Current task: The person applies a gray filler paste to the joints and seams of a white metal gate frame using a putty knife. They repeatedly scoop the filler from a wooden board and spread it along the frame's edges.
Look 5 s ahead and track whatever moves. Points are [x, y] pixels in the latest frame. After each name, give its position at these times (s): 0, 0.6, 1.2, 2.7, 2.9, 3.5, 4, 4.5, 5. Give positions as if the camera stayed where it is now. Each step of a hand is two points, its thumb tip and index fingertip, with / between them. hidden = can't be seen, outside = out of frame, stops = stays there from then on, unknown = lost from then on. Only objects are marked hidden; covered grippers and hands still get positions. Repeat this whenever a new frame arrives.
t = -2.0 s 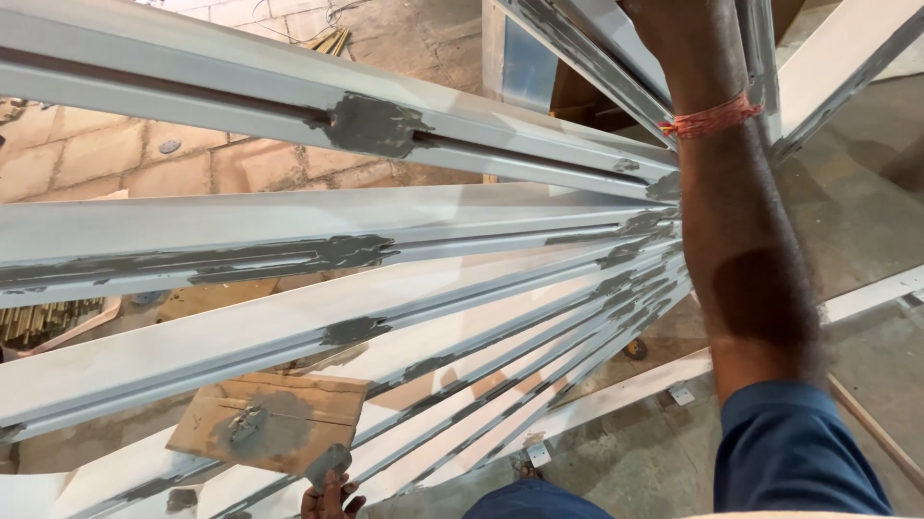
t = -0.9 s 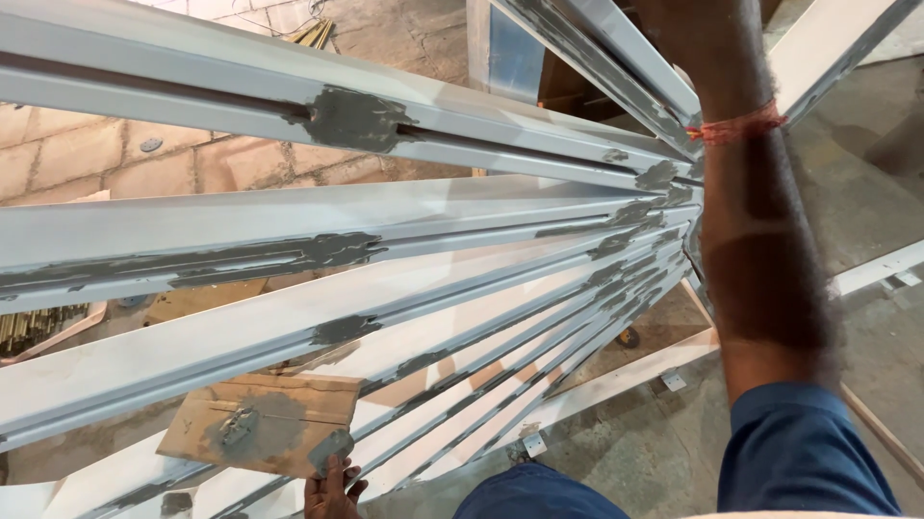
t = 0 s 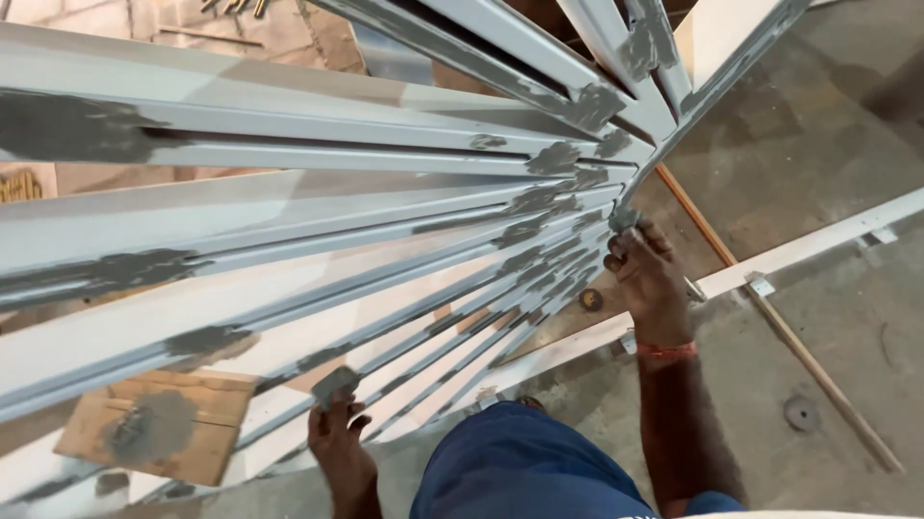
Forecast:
small flat putty knife blade: [335, 385] [436, 390] [412, 393] [400, 391] [402, 393] [416, 393] [416, 385] [426, 388] [428, 390]
left hand: [336, 397]/[340, 398] [439, 401]/[445, 402] [417, 405]/[417, 404] [406, 403]/[406, 403] [408, 404]/[407, 402] [421, 405]/[419, 403] [422, 397]/[421, 396] [430, 399]/[431, 399] [432, 401]/[432, 400]
right hand: [634, 233]/[631, 219] [671, 123]/[688, 78] [674, 65]/[676, 16] [694, 101]/[709, 11] [690, 96]/outside [656, 94]/outside [722, 131]/[711, 83] [684, 109]/[693, 56] [602, 139]/[684, 71]

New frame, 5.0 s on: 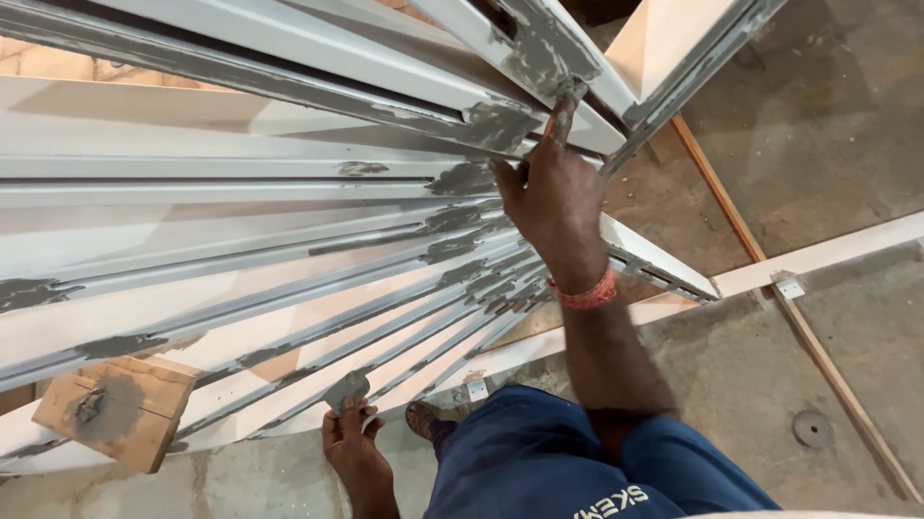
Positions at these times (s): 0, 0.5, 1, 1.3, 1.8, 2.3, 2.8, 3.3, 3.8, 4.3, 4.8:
right hand: [498, 160]/[580, 90] [510, 160]/[588, 92] [543, 165]/[581, 92] [506, 150]/[574, 84] [514, 166]/[569, 102] [537, 167]/[590, 84] [526, 171]/[556, 112] [552, 171]/[607, 99] [500, 172]/[576, 88] [527, 204]/[573, 118] [561, 191]/[573, 100]

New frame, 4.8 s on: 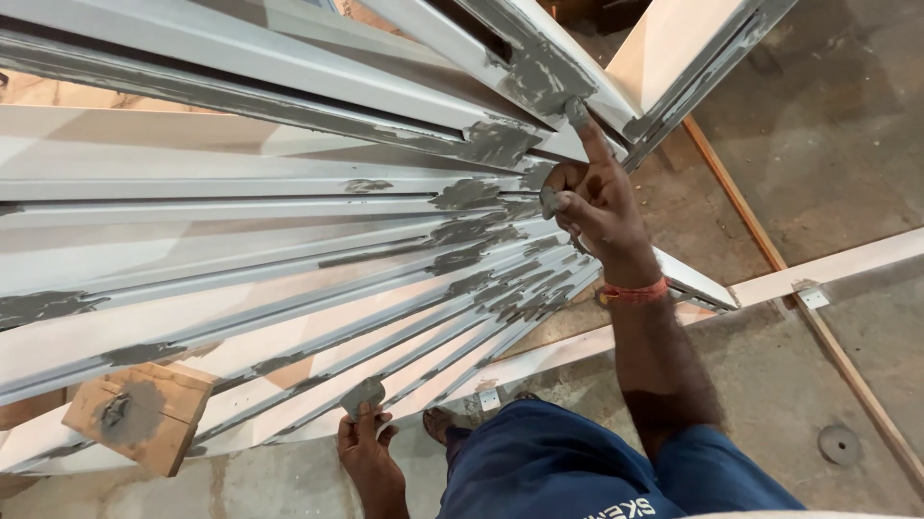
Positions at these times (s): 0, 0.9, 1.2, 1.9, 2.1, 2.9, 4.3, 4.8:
right hand: [557, 199]/[570, 109] [545, 176]/[569, 120] [535, 190]/[578, 107] [513, 177]/[564, 104] [537, 176]/[567, 109] [493, 225]/[532, 124] [491, 205]/[549, 113] [479, 227]/[557, 141]

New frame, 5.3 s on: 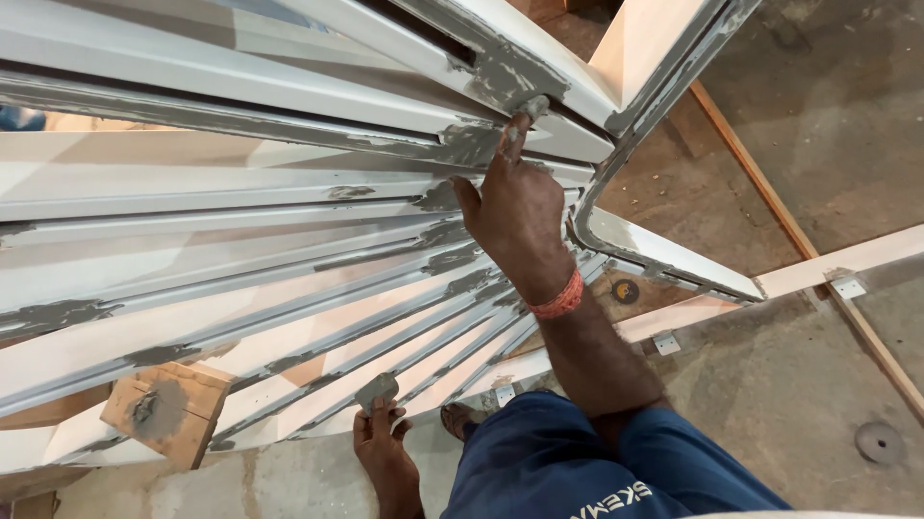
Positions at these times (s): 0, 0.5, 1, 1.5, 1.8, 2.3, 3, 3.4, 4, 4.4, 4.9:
right hand: [460, 186]/[529, 112] [484, 187]/[553, 112] [513, 182]/[561, 107] [509, 200]/[544, 127] [515, 192]/[565, 111] [545, 181]/[566, 98] [550, 189]/[566, 123] [546, 191]/[554, 127] [516, 207]/[532, 132] [523, 191]/[551, 114] [536, 221]/[564, 154]

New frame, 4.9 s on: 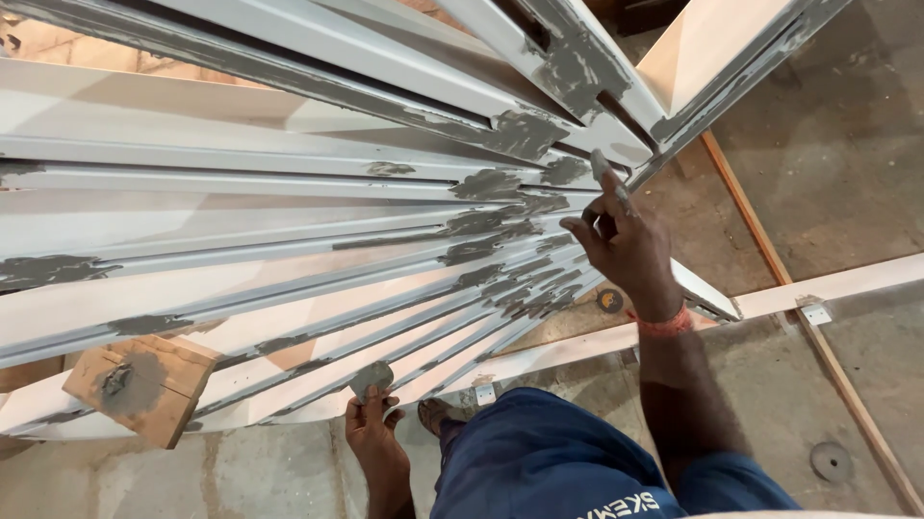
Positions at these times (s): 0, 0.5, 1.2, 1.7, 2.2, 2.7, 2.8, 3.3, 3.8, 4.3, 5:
small flat putty knife blade: [371, 379] [373, 378] [371, 374] [370, 372] [360, 378] [350, 375] [338, 374] [330, 353] stops
left hand: [371, 391]/[376, 393] [372, 392]/[377, 392] [371, 387]/[376, 387] [370, 385]/[374, 387] [360, 389]/[365, 390] [347, 389]/[350, 391] [337, 386]/[340, 388] [326, 364]/[330, 367] stops
right hand: [563, 224]/[604, 160] [556, 232]/[586, 162] [519, 222]/[561, 146] [530, 203]/[555, 136] [542, 225]/[574, 171] [449, 192]/[520, 153] [441, 190]/[481, 171] [465, 212]/[522, 158] [510, 211]/[563, 157] [512, 203]/[536, 153] [464, 218]/[521, 157]

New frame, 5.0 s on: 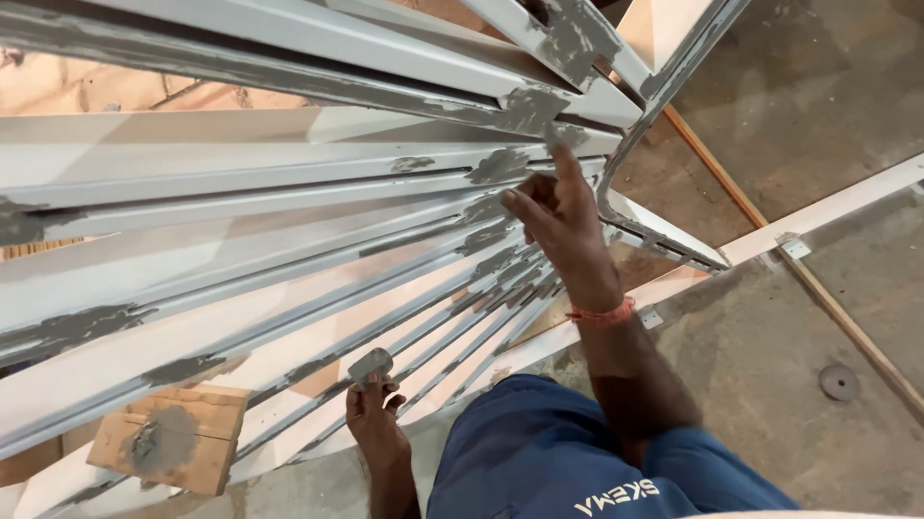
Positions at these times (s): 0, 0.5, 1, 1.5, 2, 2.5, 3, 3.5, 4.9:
small flat putty knife blade: [370, 365] [367, 370] [363, 372] [354, 383] [385, 336] [386, 353] [338, 420] [154, 434] [190, 409]
wooden board with gray filler: [169, 438] [169, 438] [169, 438] [169, 438] [169, 438] [169, 438] [169, 438] [169, 438] [141, 447]
left hand: [370, 377]/[374, 381] [367, 382]/[374, 387] [363, 383]/[368, 388] [356, 396]/[359, 397] [378, 349]/[379, 338] [374, 369]/[381, 354] [340, 443]/[337, 433] [229, 480]/[247, 469] [203, 460]/[231, 444]
right hand: [504, 191]/[544, 125] [484, 179]/[547, 118] [523, 188]/[521, 114] [540, 156]/[528, 91] [461, 313]/[455, 275] [421, 365]/[406, 319] [337, 429]/[332, 426] [163, 431]/[151, 441] [194, 410]/[188, 407]

